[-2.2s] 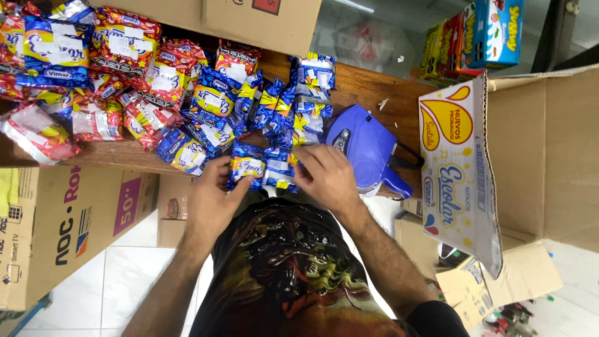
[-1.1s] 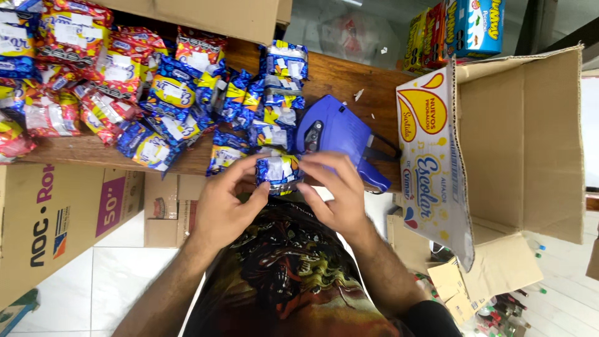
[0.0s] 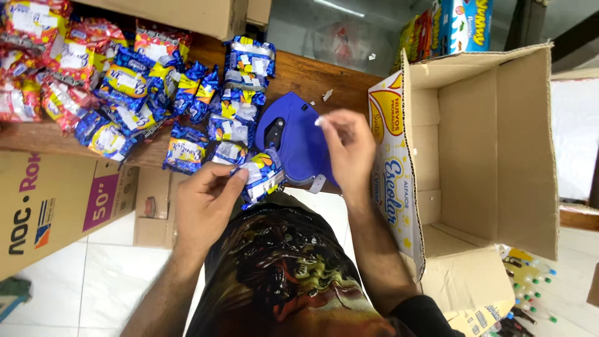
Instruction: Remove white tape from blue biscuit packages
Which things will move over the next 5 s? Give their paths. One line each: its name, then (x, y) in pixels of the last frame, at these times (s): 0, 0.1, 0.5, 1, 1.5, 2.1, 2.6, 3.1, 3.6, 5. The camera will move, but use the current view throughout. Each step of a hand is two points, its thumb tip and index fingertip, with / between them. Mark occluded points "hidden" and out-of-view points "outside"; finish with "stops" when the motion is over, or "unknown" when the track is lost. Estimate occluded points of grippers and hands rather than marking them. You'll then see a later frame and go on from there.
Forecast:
blue biscuit package: (260, 175) (256, 177) (236, 175) (223, 173) (221, 172) (219, 177) (201, 174) (202, 170) stops
small piece of white tape: (319, 121) (325, 109) (341, 97) (346, 96) (341, 107) stops
left hand: (240, 172)/(241, 172) (236, 171)/(237, 171) (217, 170)/(218, 168) (202, 170)/(202, 165) (198, 172)/(200, 163) (210, 220)/(196, 189) (194, 190)/(196, 156) (191, 181)/(198, 157) (200, 176)/(194, 159) (210, 175)/(204, 157)
right hand: (324, 122)/(330, 116) (335, 113)/(336, 104) (341, 100)/(352, 92) (355, 103)/(353, 94) (355, 103)/(356, 84) (237, 185)/(236, 141) (221, 182)/(205, 166) (209, 178)/(208, 164) (213, 172)/(214, 156) (218, 163)/(215, 166)

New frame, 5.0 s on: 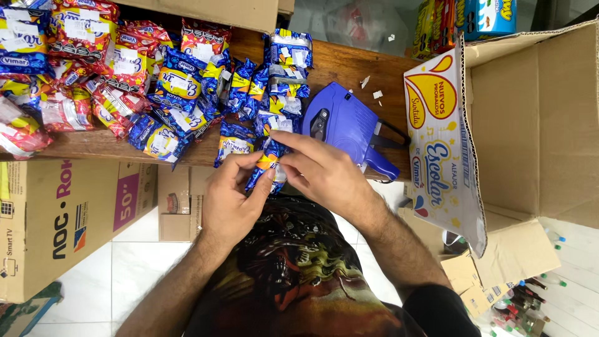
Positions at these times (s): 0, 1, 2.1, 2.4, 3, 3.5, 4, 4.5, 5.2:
blue biscuit package: (269, 167) (263, 166) (267, 167) (261, 169) (196, 162) (215, 169) (223, 174) stops
crumpled piece of white tape: hidden hidden (386, 88) (382, 83) (373, 83) stops
left hand: (271, 172)/(262, 155) (261, 163)/(250, 149) (256, 165)/(245, 150) (249, 168)/(238, 153) (184, 168)/(161, 159) (210, 176)/(192, 161) (215, 178)/(207, 158) (214, 173)/(206, 156) (218, 176)/(210, 158)
right hand: (284, 160)/(283, 164) (277, 173)/(270, 168) (397, 92)/(392, 80) (395, 88)/(389, 78) (308, 152)/(305, 139) (255, 158)/(250, 150) (241, 143)/(236, 139) (246, 143)/(240, 138) (243, 144)/(241, 140)

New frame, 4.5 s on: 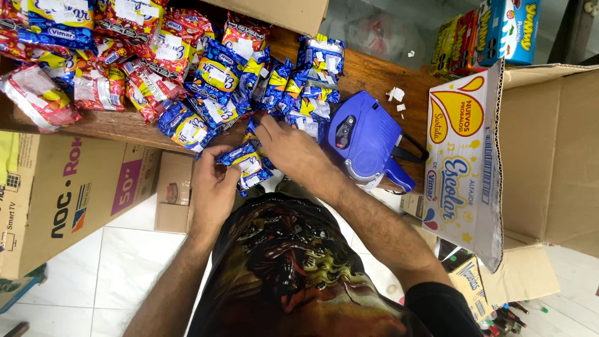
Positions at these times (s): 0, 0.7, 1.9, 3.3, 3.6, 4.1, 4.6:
blue biscuit package: (246, 167) (249, 168) (253, 169) (267, 155) (265, 151) (261, 147) (257, 146)
left hand: (235, 166)/(228, 148) (239, 169)/(232, 151) (242, 170)/(236, 151) (250, 163)/(235, 144) (251, 161)/(229, 148) (253, 157)/(228, 155) (254, 184)/(248, 184)
right hand: (270, 139)/(264, 134) (268, 140)/(265, 136) (272, 144)/(270, 146) (412, 104)/(420, 98) (412, 107)/(418, 96) (383, 145)/(375, 140) (302, 177)/(311, 154)

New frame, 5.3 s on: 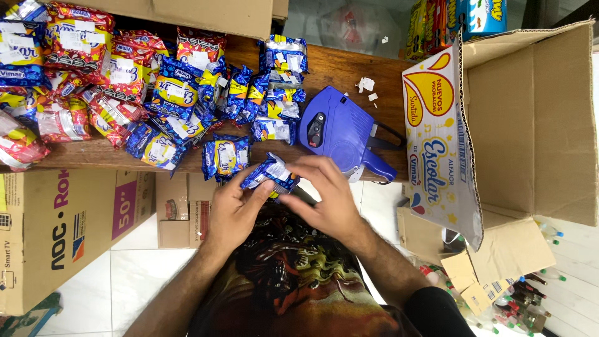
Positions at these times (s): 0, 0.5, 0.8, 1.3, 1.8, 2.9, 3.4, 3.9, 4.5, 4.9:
blue biscuit package: (271, 175) (269, 184) (269, 187) (249, 183) (244, 179) (251, 179) (252, 179) (248, 175) (247, 175) (244, 180)
left hand: (267, 184)/(267, 166) (265, 189)/(264, 173) (264, 189)/(265, 179) (242, 188)/(238, 175) (245, 190)/(232, 177) (251, 189)/(239, 176) (251, 188)/(239, 176) (251, 185)/(235, 172) (243, 180)/(229, 168) (242, 184)/(231, 172)
right hand: (281, 195)/(285, 166) (287, 179)/(286, 175) (285, 185)/(284, 178) (298, 175)/(299, 166) (253, 184)/(256, 166) (257, 181)/(260, 165) (264, 172)/(260, 166) (261, 180)/(262, 173) (299, 149)/(300, 147) (392, 90)/(393, 87)

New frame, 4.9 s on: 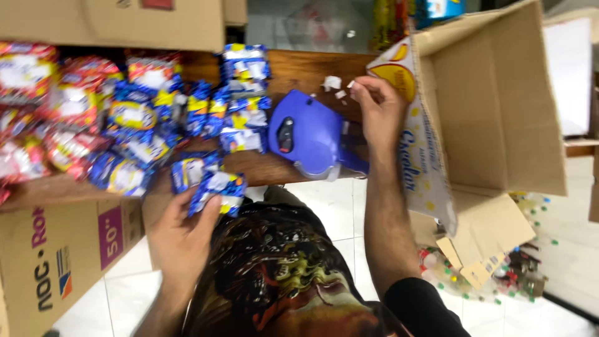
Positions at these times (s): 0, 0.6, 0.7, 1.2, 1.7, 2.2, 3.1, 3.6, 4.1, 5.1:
blue biscuit package: (219, 193) (225, 190) (225, 191) (227, 191) (226, 191) (228, 193) stops
left hand: (215, 199)/(203, 187) (223, 199)/(205, 185) (223, 200)/(206, 185) (225, 200)/(208, 185) (225, 200)/(208, 186) (226, 202)/(210, 186) (228, 203)/(214, 188) stops
right hand: (357, 84)/(357, 80) (341, 85)/(346, 82) (347, 81)/(344, 81) (347, 83)/(343, 77) (341, 86)/(344, 80) (343, 88)/(345, 83) (344, 85)/(339, 79) (339, 87)/(340, 79) (339, 87)/(347, 81) (350, 84)/(352, 71)

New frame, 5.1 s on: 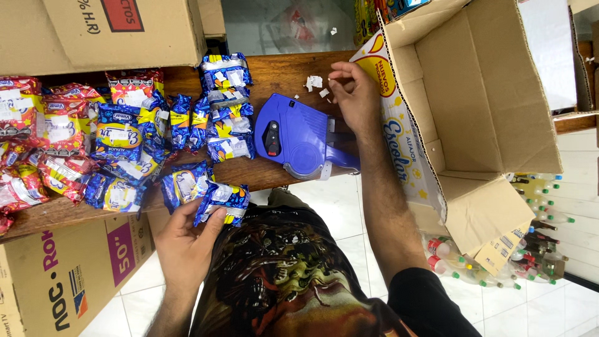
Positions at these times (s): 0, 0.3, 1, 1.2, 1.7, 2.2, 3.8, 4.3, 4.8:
blue biscuit package: (223, 203) (223, 204) (223, 207) (227, 207) (252, 209) (350, 189) (415, 132) (331, 185) (264, 213)
empty Escolar cardboard box: (457, 101) (457, 101) (457, 101) (457, 101) (457, 101) (457, 101) (466, 96) (501, 96) (501, 96)
cardboard box with white paper: (552, 54) (552, 54) (552, 54) (552, 54) (552, 54) (552, 54) (591, 48) stops
left hand: (221, 213)/(208, 198) (221, 213)/(206, 199) (222, 216)/(210, 200) (225, 216)/(211, 200) (248, 215)/(239, 198) (345, 185)/(350, 160) (411, 123)/(413, 109) (323, 178)/(327, 161) (254, 208)/(258, 194)
right hand: (332, 81)/(332, 68) (327, 83)/(328, 70) (323, 87)/(330, 79) (326, 94)/(329, 81) (460, 305)/(453, 289) outside outside (488, 193)/(468, 186) (339, 95)/(292, 81)

